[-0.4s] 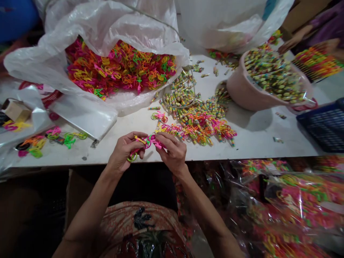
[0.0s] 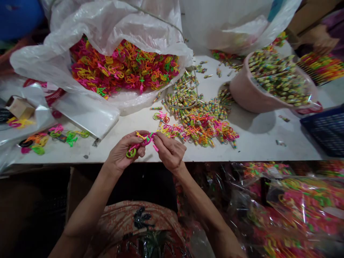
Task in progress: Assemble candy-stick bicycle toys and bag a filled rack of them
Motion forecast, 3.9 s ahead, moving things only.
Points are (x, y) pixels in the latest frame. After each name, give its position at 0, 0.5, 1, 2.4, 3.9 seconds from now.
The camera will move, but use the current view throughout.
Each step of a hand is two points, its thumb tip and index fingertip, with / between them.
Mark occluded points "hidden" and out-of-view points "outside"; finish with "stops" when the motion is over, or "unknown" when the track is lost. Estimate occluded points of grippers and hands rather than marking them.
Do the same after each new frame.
bunch of colorful plastic toy bicycles: (142, 143) (144, 142) (143, 140) (141, 140) (129, 138)
small striped candy stick: hidden hidden hidden (154, 145) (145, 132)
left hand: (145, 142)/(148, 135) (145, 141)/(145, 134) (145, 141)/(143, 135) (144, 142)/(142, 140) (132, 137)/(130, 133)
right hand: (155, 144)/(148, 137) (154, 150)/(146, 142) (151, 149)/(148, 141) (146, 141)/(143, 144) (137, 139)/(132, 132)

